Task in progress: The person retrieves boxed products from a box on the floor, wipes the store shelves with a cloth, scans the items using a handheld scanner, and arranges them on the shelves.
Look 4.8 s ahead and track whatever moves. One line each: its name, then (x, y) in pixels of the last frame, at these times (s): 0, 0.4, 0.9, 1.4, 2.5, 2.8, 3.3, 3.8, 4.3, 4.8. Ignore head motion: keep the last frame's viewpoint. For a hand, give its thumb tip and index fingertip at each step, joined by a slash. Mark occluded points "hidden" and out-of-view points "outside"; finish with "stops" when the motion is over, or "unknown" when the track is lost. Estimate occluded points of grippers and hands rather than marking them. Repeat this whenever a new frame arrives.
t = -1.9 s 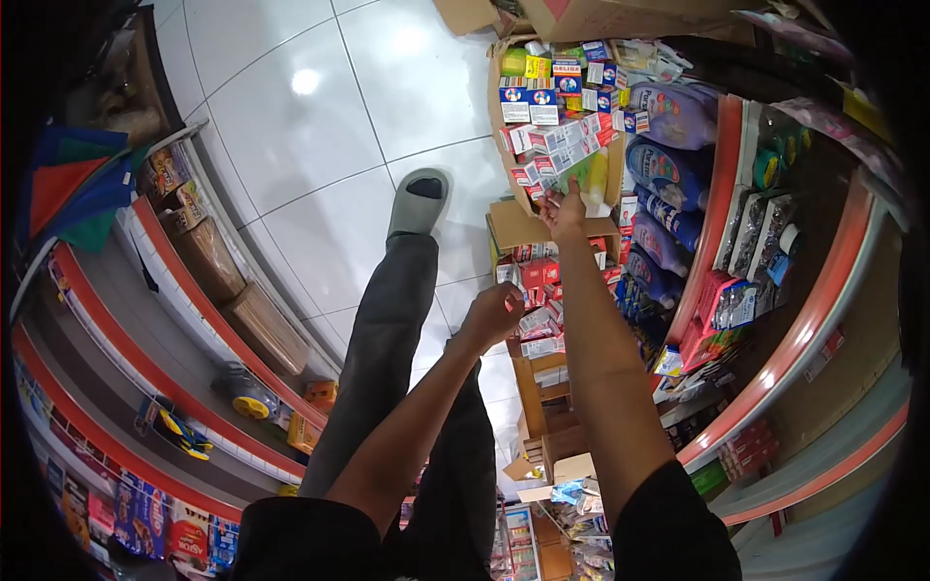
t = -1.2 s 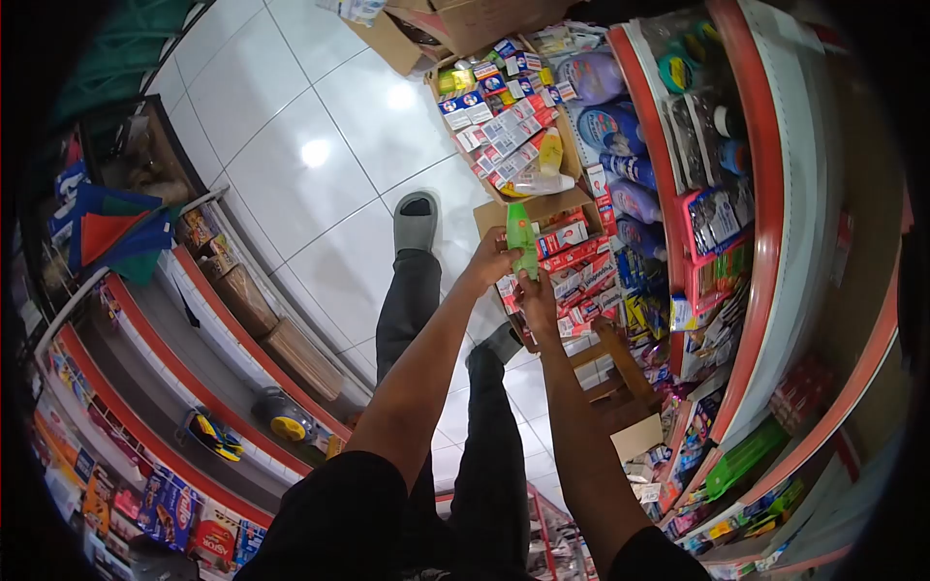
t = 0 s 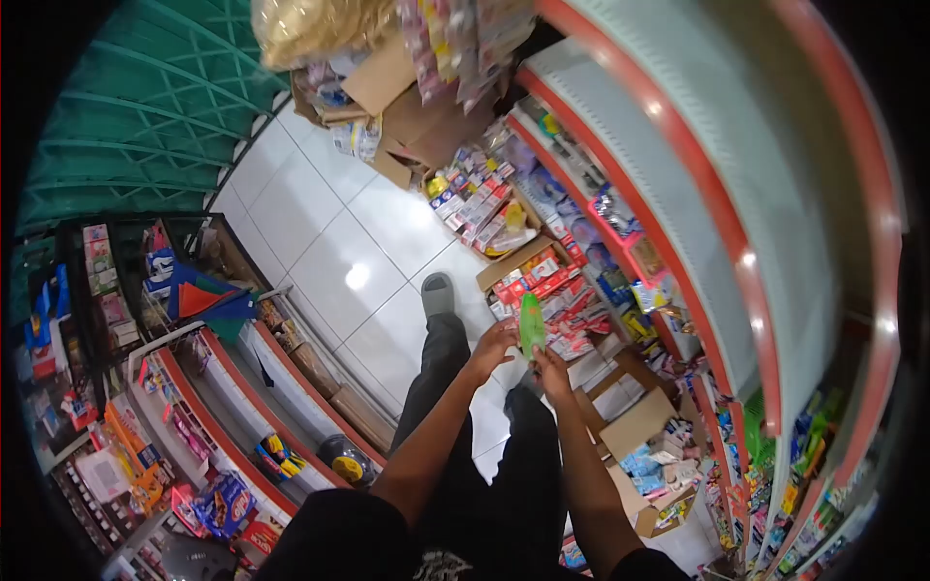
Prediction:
green plastic bottle: (532, 325) (497, 240) (502, 219) (502, 219) hidden hidden hidden hidden hidden hidden
blue Geliga balm box: (440, 207) (440, 207) (437, 199) (434, 190) (636, 514) (673, 530) (684, 541) (697, 542) (781, 567) outside
left hand: (516, 338)/(515, 322) (436, 269)/(443, 270) (449, 199)/(435, 200) (441, 192)/(434, 190) (647, 532)/(651, 520) (683, 551)/(688, 537) (696, 561)/(698, 543) (705, 564)/(709, 547) outside/(793, 569) unknown
right hand: (533, 344)/(528, 346) (497, 246)/(494, 259) (485, 259)/(483, 258) (473, 311)/(470, 315) (645, 547)/(649, 525) (725, 566)/(735, 556) unknown

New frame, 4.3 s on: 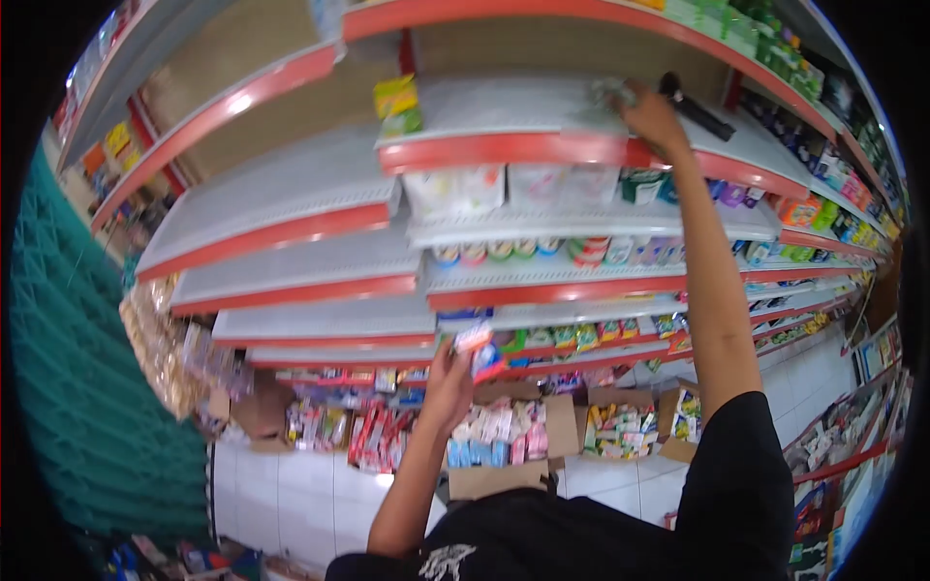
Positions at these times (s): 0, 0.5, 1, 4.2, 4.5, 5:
blue Geliga balm box: (478, 352) (505, 358) (476, 346) hidden hidden (454, 99)
green checked cloth: (607, 102) (503, 312) (474, 310) hidden (628, 105) (628, 105)
yellow-green balm box: (398, 106) (398, 106) (398, 106) hidden hidden (555, 95)
left hand: (466, 353)/(465, 334) (492, 354)/(487, 324) (485, 379)/(442, 334) unknown
right hand: (601, 103)/(619, 88) (510, 299)/(503, 284) (503, 320)/(481, 320) unknown

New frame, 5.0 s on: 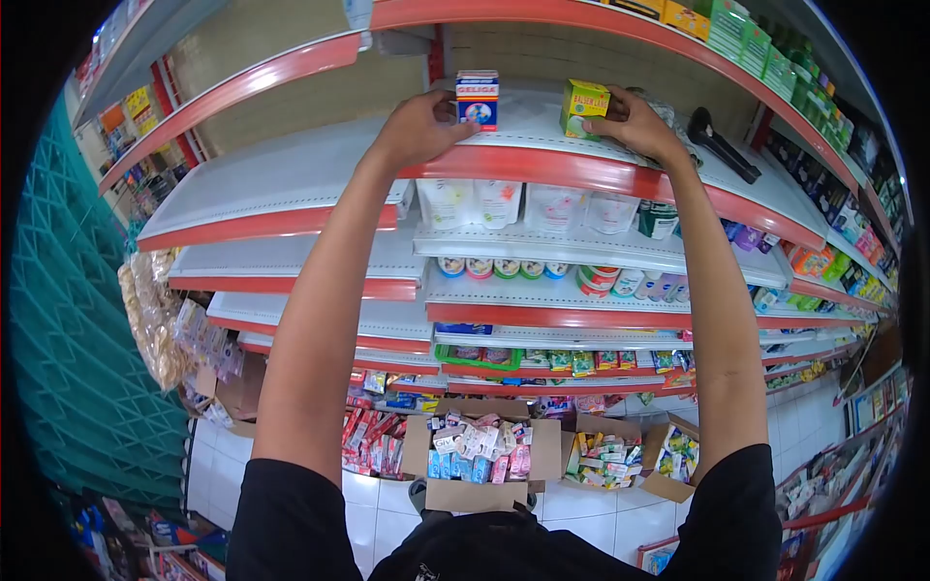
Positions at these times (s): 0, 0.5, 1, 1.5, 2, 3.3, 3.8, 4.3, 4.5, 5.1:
blue Geliga balm box: hidden hidden hidden hidden hidden (235, 465) (317, 501) (348, 512) (365, 492) (322, 475)
green checked cloth: (661, 119) (661, 119) (661, 119) (661, 119) (661, 119) (661, 119) (661, 119) (666, 140) (665, 126) (407, 428)
yellow-green balm box: (584, 110) (602, 117) stops
left hand: (476, 128)/(456, 103) (475, 127)/(456, 105) (448, 156)/(427, 124) (321, 473)/(320, 470) (264, 481)/(270, 477) (221, 463)/(230, 456) (305, 497)/(311, 493) (338, 507)/(337, 490) (363, 497)/(355, 480) (312, 493)/(297, 450)
right hand: (585, 125)/(591, 94) (607, 134)/(604, 108) (636, 92)/(639, 89) (482, 383)/(483, 397) (309, 479)/(312, 481) (240, 462)/(239, 453) (377, 492)/(380, 481) (678, 149)/(692, 125) (657, 129)/(656, 98) (375, 478)/(374, 420)

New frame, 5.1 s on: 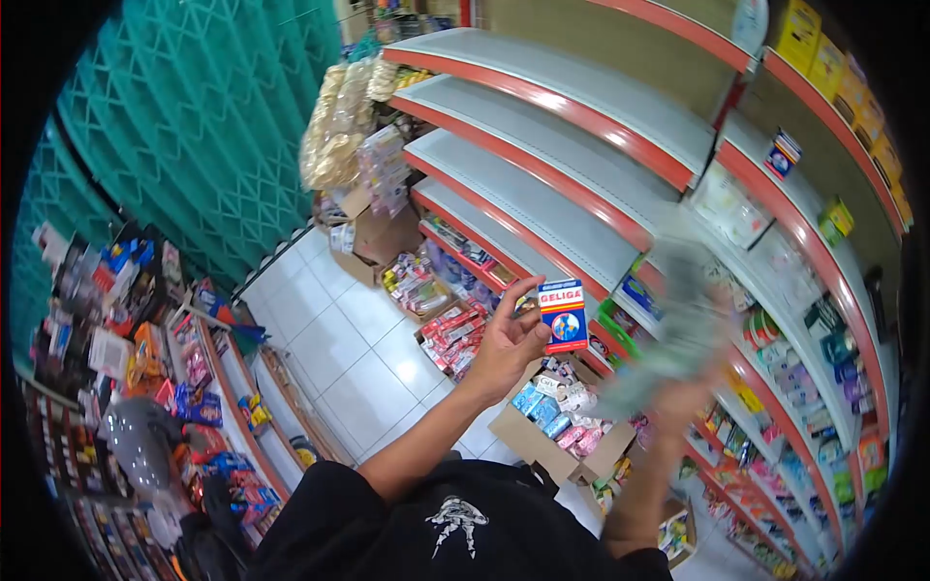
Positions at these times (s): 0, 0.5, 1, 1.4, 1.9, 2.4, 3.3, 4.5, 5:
blue Geliga balm box: (562, 317) (494, 321) (545, 333) (583, 383) (643, 363) (618, 316) (634, 306) (789, 159) (785, 158)
green checked cloth: (671, 320) (552, 276) (565, 354) (880, 390) (893, 359) stops
black handheld barcode scanner: (875, 298) (875, 298) (875, 298) (875, 298) (877, 290) (882, 348) (685, 386) (877, 280) (877, 286)
left hand: (548, 326)/(543, 285) (472, 310)/(498, 277) (540, 323)/(539, 305) (564, 359)/(586, 358) (625, 344)/(645, 345) (601, 300)/(625, 308) (619, 290)/(639, 298) (793, 179)/(791, 134) (785, 166)/(784, 143)
right hand: (628, 342)/(669, 294) (577, 258)/(548, 253) (579, 343)/(582, 336) (891, 401)/(889, 395) (869, 284)/(880, 275) (883, 374)/(891, 364) (688, 409)/(677, 398) (877, 293)/(887, 282) (791, 175)/(803, 157)

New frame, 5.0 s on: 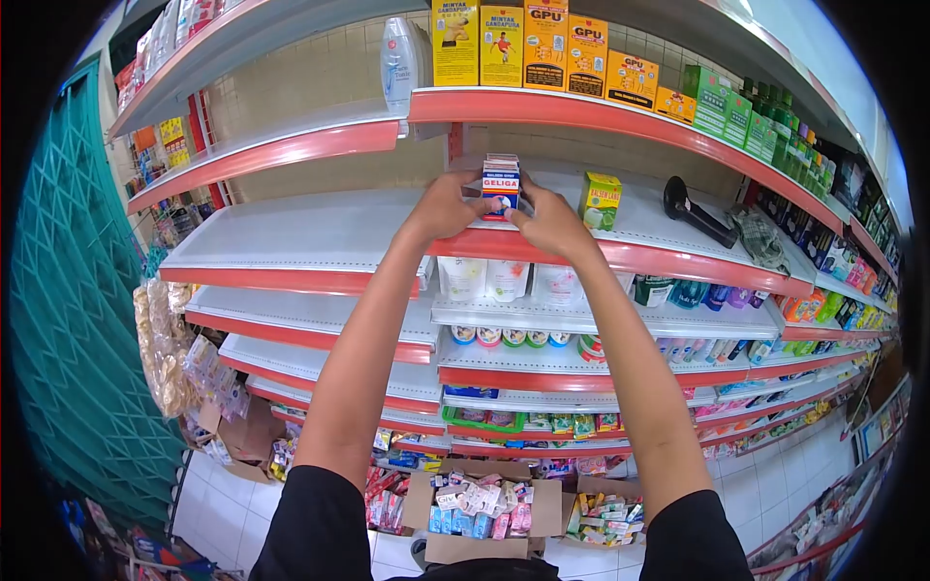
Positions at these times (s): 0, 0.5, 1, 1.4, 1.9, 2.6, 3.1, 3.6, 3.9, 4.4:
blue Geliga balm box: hidden hidden hidden hidden hidden hidden (277, 461) (264, 464) (236, 492) (271, 514)
left hand: (498, 204)/(492, 177) (486, 202)/(486, 199) (488, 202)/(489, 198) (476, 250)/(466, 215) outside (258, 537)/(265, 536) (266, 514)/(272, 513) (264, 515)/(267, 515) (230, 491)/(242, 491) (260, 501)/(275, 504)
right hand: (512, 207)/(522, 172) (507, 207)/(516, 185) (508, 207)/(518, 195) (514, 210)/(518, 213) (494, 354)/(492, 335) (303, 516)/(302, 514) (280, 466)/(274, 452) (266, 469)/(262, 458) (224, 497)/(229, 480) (287, 519)/(293, 507)

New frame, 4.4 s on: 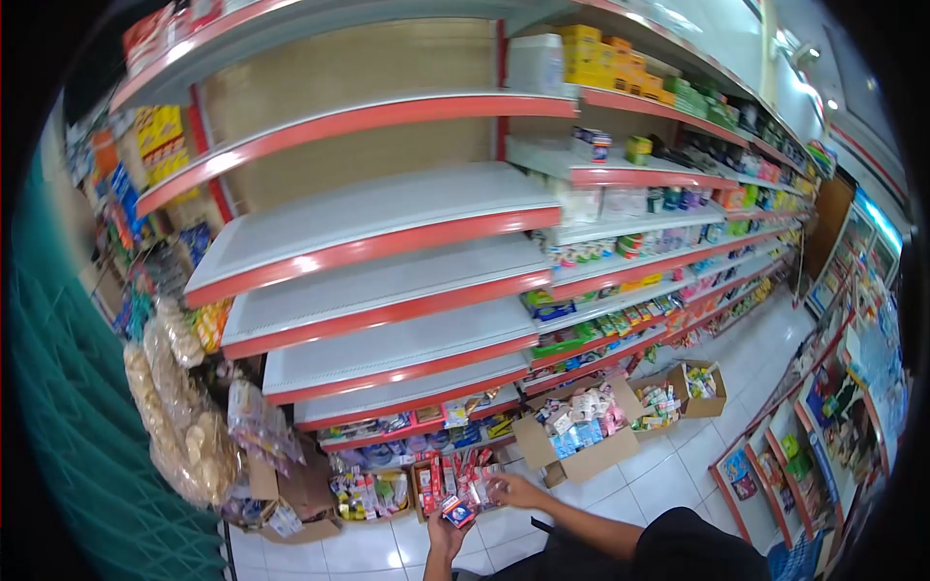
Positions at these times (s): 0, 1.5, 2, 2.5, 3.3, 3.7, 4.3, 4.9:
blue Geliga balm box: (458, 513) (667, 273) (642, 295) (618, 269) (648, 247) (631, 249) (626, 247) (641, 231)
green checked cloth: hidden (739, 218) (652, 254) (645, 275) (702, 146) (710, 155) (724, 171) (724, 171)
black handheld barcode scanner: (671, 153) (671, 153) (671, 153) (671, 153) (671, 153) (660, 146) (675, 149) (702, 228)
left hand: (439, 507)/(454, 499) (665, 268)/(653, 268) (641, 290)/(630, 285) (626, 282)/(604, 263) (640, 248)/(643, 243) (621, 251)/(627, 248) (615, 249)/(619, 245) (634, 228)/(633, 229)
right hand: (489, 496)/(484, 482) (736, 230)/(733, 222) (643, 261)/(629, 262) (634, 288)/(630, 278) (684, 153)/(686, 139) (662, 155)/(653, 131) (675, 151)/(672, 135) (715, 243)/(700, 225)

